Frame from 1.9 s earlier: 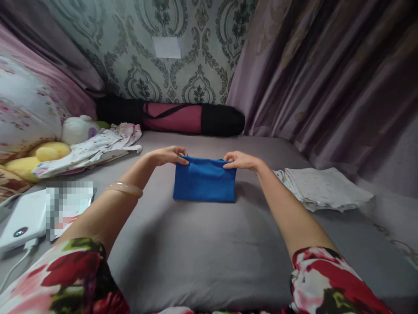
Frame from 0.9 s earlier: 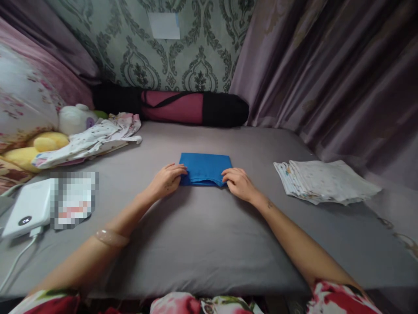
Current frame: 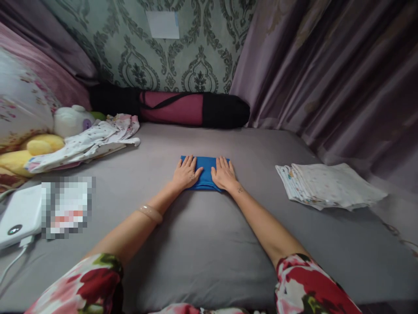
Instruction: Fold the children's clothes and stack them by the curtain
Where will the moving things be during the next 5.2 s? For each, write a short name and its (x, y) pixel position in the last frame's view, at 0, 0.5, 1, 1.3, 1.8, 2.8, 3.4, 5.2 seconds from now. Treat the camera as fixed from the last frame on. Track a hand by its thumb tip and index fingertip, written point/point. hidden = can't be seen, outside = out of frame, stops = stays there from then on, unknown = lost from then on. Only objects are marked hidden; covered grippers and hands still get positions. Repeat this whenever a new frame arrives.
blue folded garment: (206, 173) (206, 173) (206, 173) (206, 173) (203, 173) (226, 176) (358, 179) (310, 174)
left hand: (203, 167)/(198, 157) (191, 171)/(188, 160) (180, 166)/(183, 159) (172, 164)/(178, 158) (178, 163)/(176, 170) unknown
right hand: (212, 167)/(216, 157) (214, 165)/(220, 156) (198, 168)/(200, 158) (183, 169)/(185, 160) (228, 164)/(227, 162) (245, 175)/(249, 170) (391, 191)/(365, 172) (252, 163)/(254, 158)

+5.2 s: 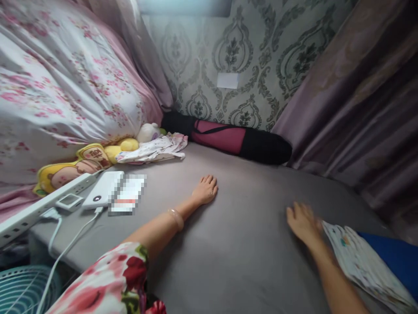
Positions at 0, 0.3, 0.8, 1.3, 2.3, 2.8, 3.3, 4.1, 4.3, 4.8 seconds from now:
white printed baby shirt with ties: (155, 149) (155, 149) (155, 149) (159, 149) (247, 201) (258, 219) (258, 225) (253, 219) (252, 219) (256, 217)
left hand: (217, 187)/(216, 180) (216, 187)/(216, 181) (157, 155)/(157, 153) (139, 153)/(136, 154) (247, 153)/(244, 155) (254, 189)/(254, 184) (271, 195)/(268, 196) (227, 192)/(222, 189) (225, 195)/(223, 193) (224, 187)/(224, 186)
right hand: (288, 209)/(291, 203) (223, 196)/(226, 188) (220, 196)/(224, 188) unknown

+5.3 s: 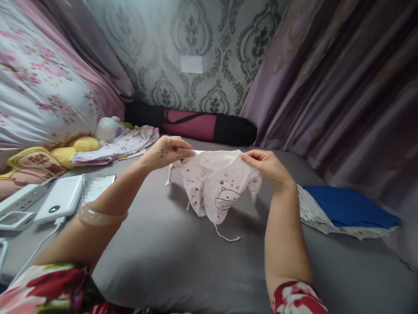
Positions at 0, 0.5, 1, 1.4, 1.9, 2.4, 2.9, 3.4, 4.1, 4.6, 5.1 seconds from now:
white printed baby shirt with ties: (213, 181) (203, 155) (214, 158) (217, 150) (215, 152) (221, 147) (207, 228) (205, 206) (206, 190) (206, 189) (210, 184)
left hand: (195, 155)/(193, 154) (188, 117)/(186, 118) (194, 118)/(193, 121) (198, 120)/(196, 124) (196, 124)/(194, 127) (185, 114)/(186, 118) (183, 152)/(180, 157) (193, 169)/(191, 172) (199, 160)/(196, 162) (200, 159)/(199, 159) (225, 168)/(228, 169)
right hand: (242, 157)/(240, 160) (250, 129)/(246, 128) (255, 132)/(252, 133) (261, 137)/(258, 138) (255, 119)/(254, 125) (272, 116)/(265, 118) (260, 158)/(256, 162) (228, 176)/(229, 178) (223, 163)/(223, 164) (224, 160)/(223, 160) (254, 187)/(259, 194)

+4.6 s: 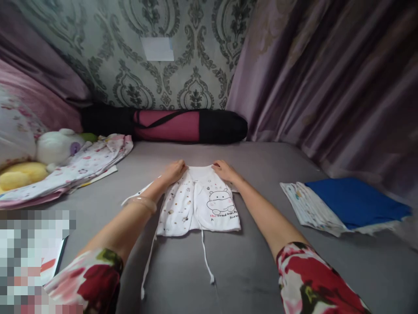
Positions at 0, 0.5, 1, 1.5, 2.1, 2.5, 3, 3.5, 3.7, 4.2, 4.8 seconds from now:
left hand: (187, 167)/(185, 168) (217, 174)/(221, 175) (226, 178)/(225, 172) (223, 184)/(228, 176) (224, 182)/(227, 176) (226, 186)/(227, 174) (231, 187)/(227, 176) (142, 177)/(143, 177) (134, 188)/(134, 190) (164, 185)/(162, 185) (150, 186)/(148, 184)
right hand: (214, 164)/(213, 164) (253, 192)/(259, 199) (267, 184)/(262, 184) (264, 183)/(262, 181) (268, 183)/(266, 179) (225, 178)/(225, 170) (258, 187)/(260, 179) (251, 178)/(251, 170) (212, 172)/(203, 168) (177, 179)/(169, 174) (168, 180)/(167, 173)

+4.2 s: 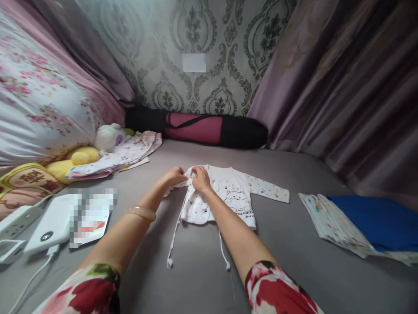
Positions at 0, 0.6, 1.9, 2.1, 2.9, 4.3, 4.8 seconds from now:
left hand: (187, 179)/(185, 179) (176, 178)/(173, 176) (179, 177)/(180, 170) (162, 174)/(162, 169) (212, 227)/(206, 217) (185, 215)/(179, 208) (210, 216)/(204, 213)
right hand: (197, 176)/(191, 171) (191, 175)/(190, 169) (186, 175)/(192, 166) (185, 175)/(191, 167) (212, 215)/(214, 207) (258, 235)/(259, 235) (216, 214)/(219, 211)

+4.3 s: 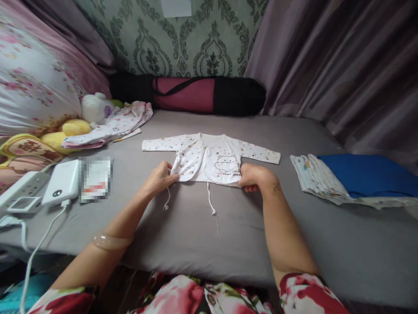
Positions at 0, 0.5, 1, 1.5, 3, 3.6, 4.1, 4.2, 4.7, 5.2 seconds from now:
left hand: (178, 176)/(172, 171) (200, 176)/(195, 174) (191, 161)/(190, 164) (204, 166)/(205, 171) (182, 165)/(184, 165) (180, 173)/(177, 177) (177, 175)/(175, 180) (176, 175)/(175, 176) (188, 176)/(190, 166) (186, 166)/(187, 167)
right hand: (244, 189)/(245, 189) (205, 174)/(209, 172) (210, 173)/(209, 170) (220, 156)/(217, 156) (205, 161)/(207, 167) (206, 147)/(205, 145) (210, 140)/(205, 138) (210, 140)/(205, 138) (183, 148)/(188, 139) (208, 136)/(204, 134)

